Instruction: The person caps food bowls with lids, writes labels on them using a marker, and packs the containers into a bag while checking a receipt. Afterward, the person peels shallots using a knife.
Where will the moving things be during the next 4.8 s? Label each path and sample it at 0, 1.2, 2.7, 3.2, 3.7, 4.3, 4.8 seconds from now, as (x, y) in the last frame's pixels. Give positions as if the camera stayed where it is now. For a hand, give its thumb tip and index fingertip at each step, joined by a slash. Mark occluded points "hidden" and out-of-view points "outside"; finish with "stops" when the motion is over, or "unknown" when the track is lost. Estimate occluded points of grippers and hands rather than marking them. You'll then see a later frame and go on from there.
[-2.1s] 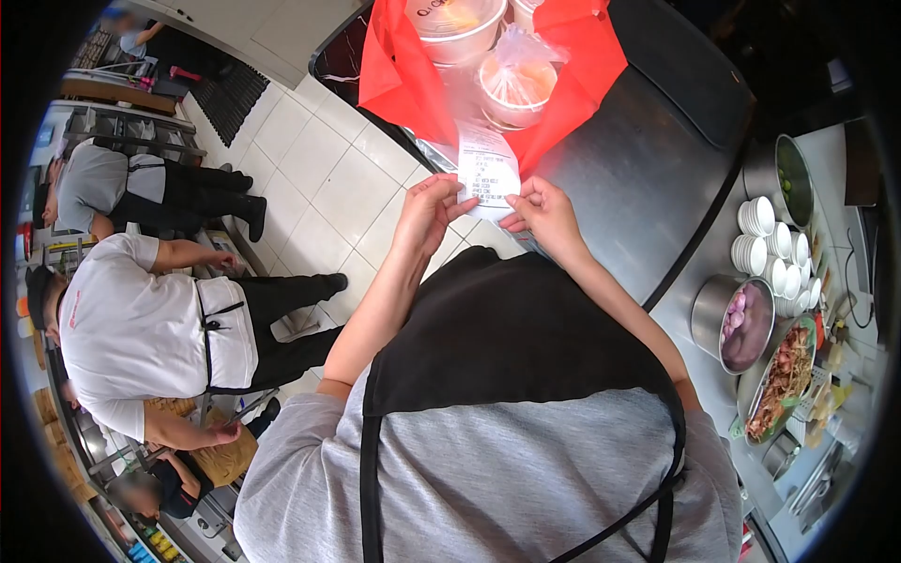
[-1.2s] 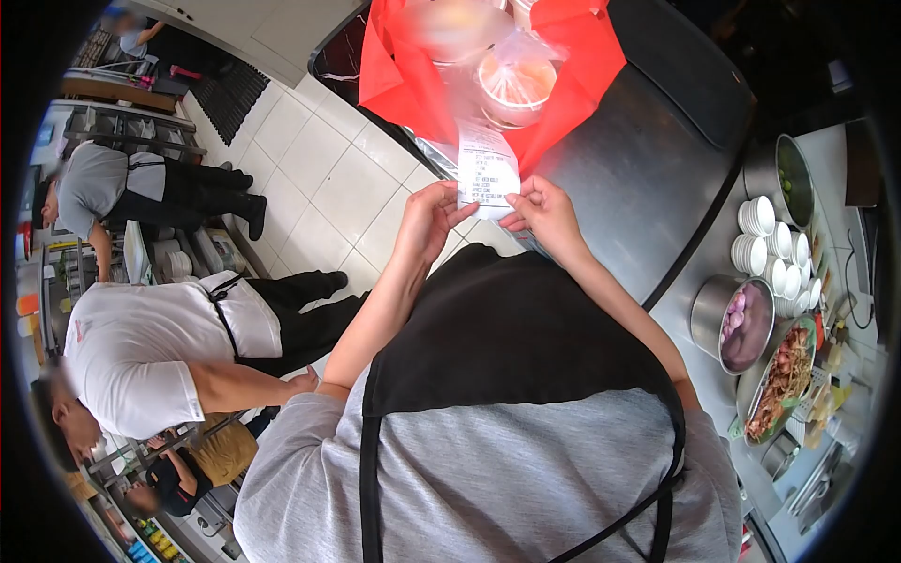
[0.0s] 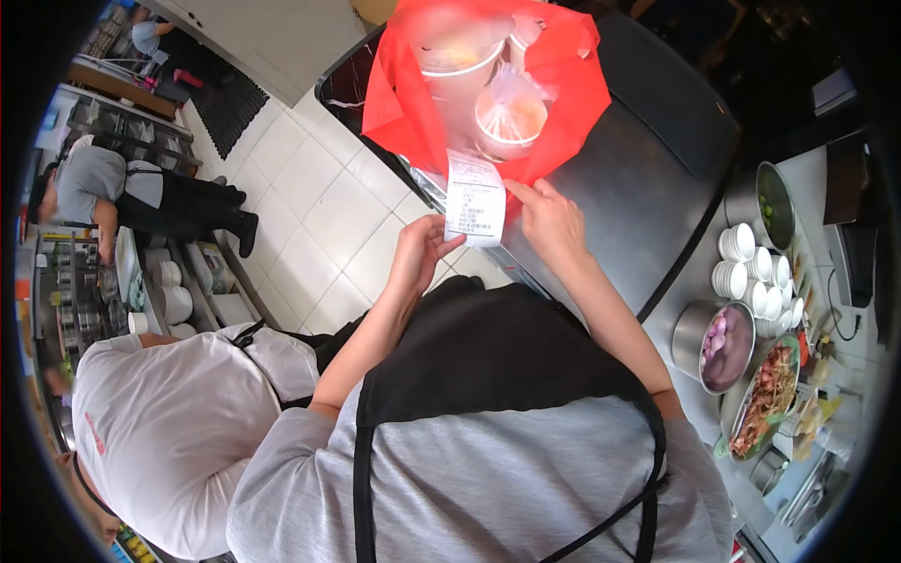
right hand: (529, 198)/(517, 170) (499, 149)/(475, 117) (500, 219)/(499, 220) stops

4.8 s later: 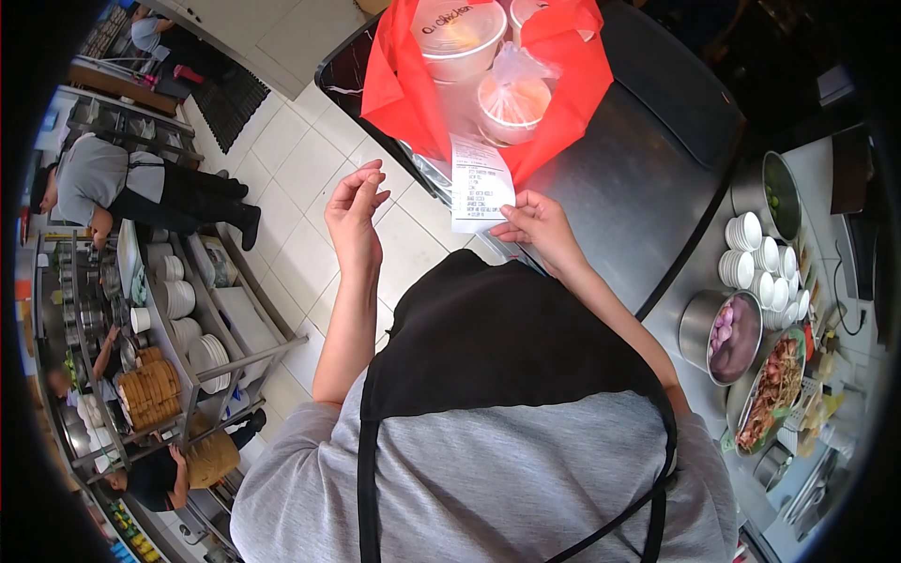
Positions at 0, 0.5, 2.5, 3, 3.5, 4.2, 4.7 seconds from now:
left hand: (372, 175)/(376, 172) (377, 181)/(383, 178) (455, 212)/(458, 210) (455, 213)/(459, 210) (457, 210)/(462, 207) (456, 197)/(460, 197) unknown

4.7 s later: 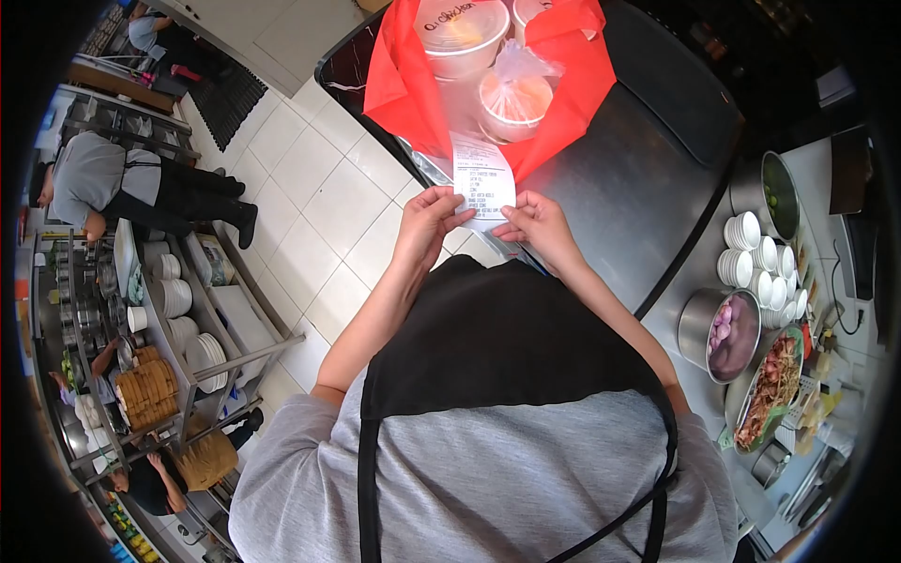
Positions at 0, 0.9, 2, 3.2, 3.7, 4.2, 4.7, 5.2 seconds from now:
right hand: (505, 206)/(504, 209) (504, 208)/(503, 213) (575, 125)/(565, 89) (586, 113)/(583, 106) (587, 135)/(570, 126) (554, 131)/(540, 101) (493, 126)/(468, 99) (517, 190)/(525, 197)

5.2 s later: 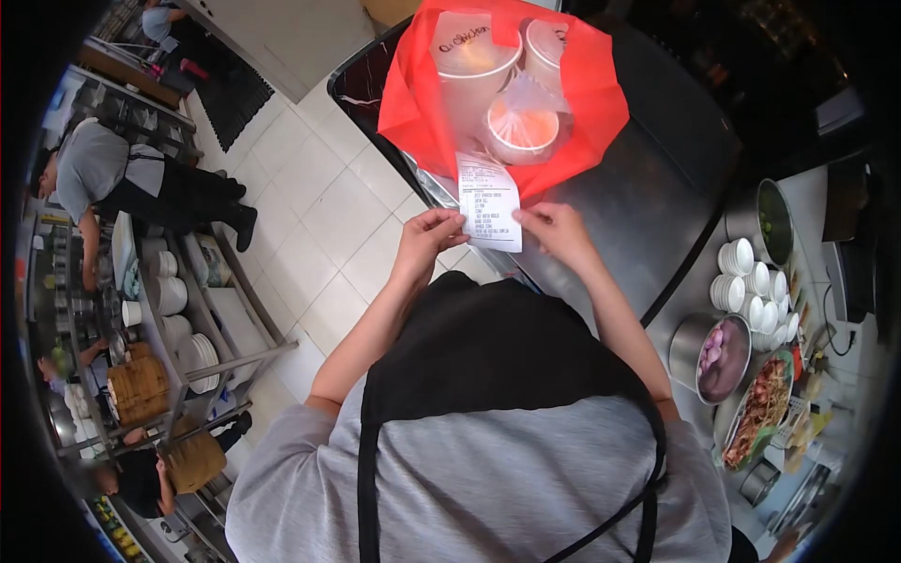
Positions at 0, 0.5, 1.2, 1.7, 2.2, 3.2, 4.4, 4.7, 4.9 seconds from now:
left hand: (458, 217)/(462, 219) (458, 196)/(462, 198) (457, 208)/(462, 210) (454, 220)/(460, 220) (456, 219)/(460, 221) (455, 226)/(459, 226) (446, 222)/(461, 225) (455, 232)/(462, 231) (460, 237)/(461, 236)
right hand: (520, 215)/(526, 221) (503, 230)/(502, 232) (503, 230)/(504, 234) stops

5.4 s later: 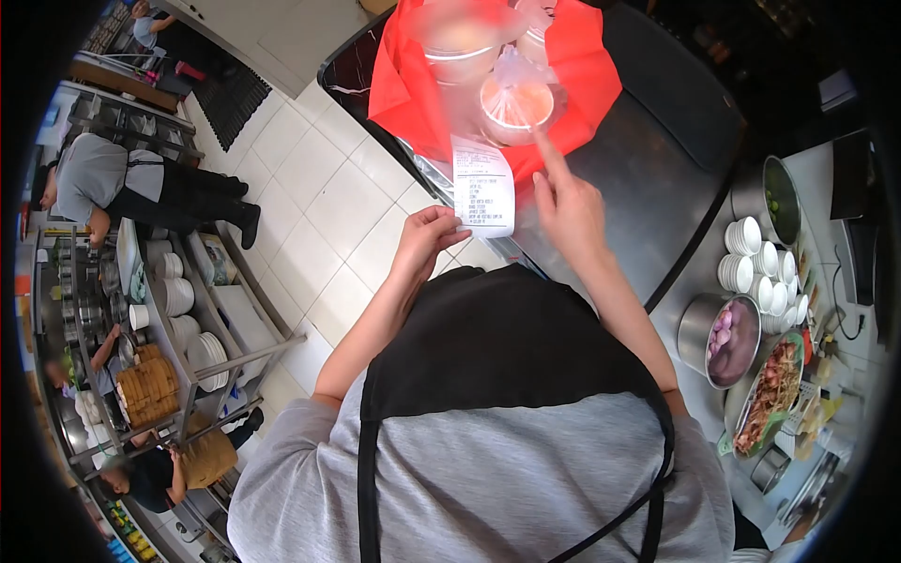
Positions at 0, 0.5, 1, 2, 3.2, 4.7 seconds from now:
white paper receipt: (483, 187) (483, 187) (484, 187) (484, 184) (499, 174) (499, 174)
bunch of wrapped plastic cutlery: hidden hidden hidden hidden (435, 236) (611, 77)
left hand: (456, 218)/(458, 217) (454, 218)/(457, 217) (456, 218)/(457, 216) (420, 175)/(419, 168) (423, 161)/(419, 159) (519, 151)/(517, 60)
right hand: (542, 180)/(536, 137) (581, 142)/(577, 105) (573, 126)/(570, 96) (521, 205)/(519, 198) (440, 240)/(432, 220) (562, 78)/(549, 77)

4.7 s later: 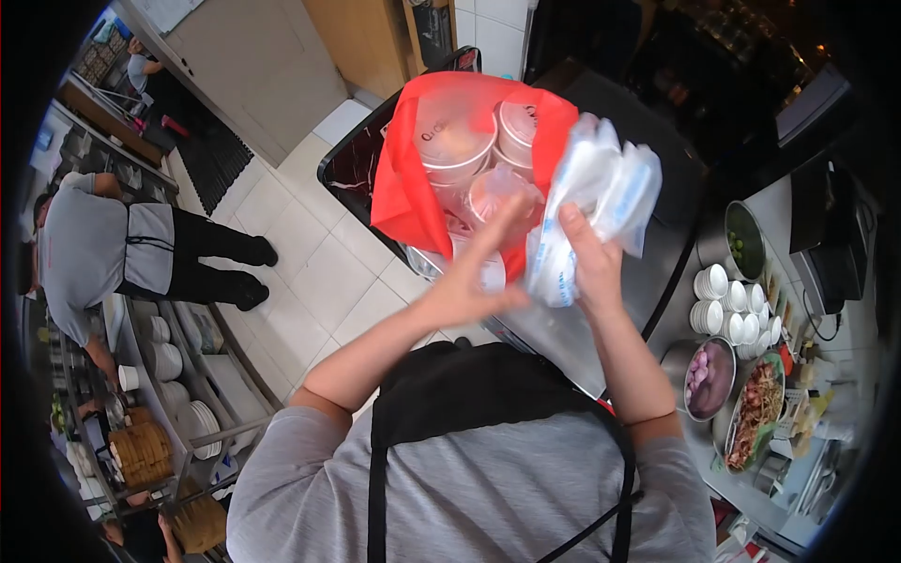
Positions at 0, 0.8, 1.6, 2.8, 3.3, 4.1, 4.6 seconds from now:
red takeout bag: (473, 172) (495, 162) (493, 161) (499, 182) stops
bunch of wrapped plastic cutlery: (591, 205) (531, 231) hidden hidden hidden hidden hidden
kitchen knife: hidden hidden hidden (746, 448) (752, 436) (785, 438) (763, 433)
large steel bowl of unpeeled shallots and skins: (753, 414) (753, 414) (753, 414) (753, 414) (755, 422) (771, 433) (768, 431)
left hand: (523, 286)/(515, 195) (501, 275)/(510, 218) (564, 211)/(563, 199) (674, 545)/(678, 540) (742, 483)/(744, 478) (761, 401)/(767, 390) (763, 402)/(764, 391)
right hand: (553, 214)/(539, 203) (622, 209)/(625, 192) (629, 186)/(627, 165) (743, 466)/(744, 461) (749, 446)/(755, 439) (778, 453)/(780, 442) (760, 445)/(764, 431)

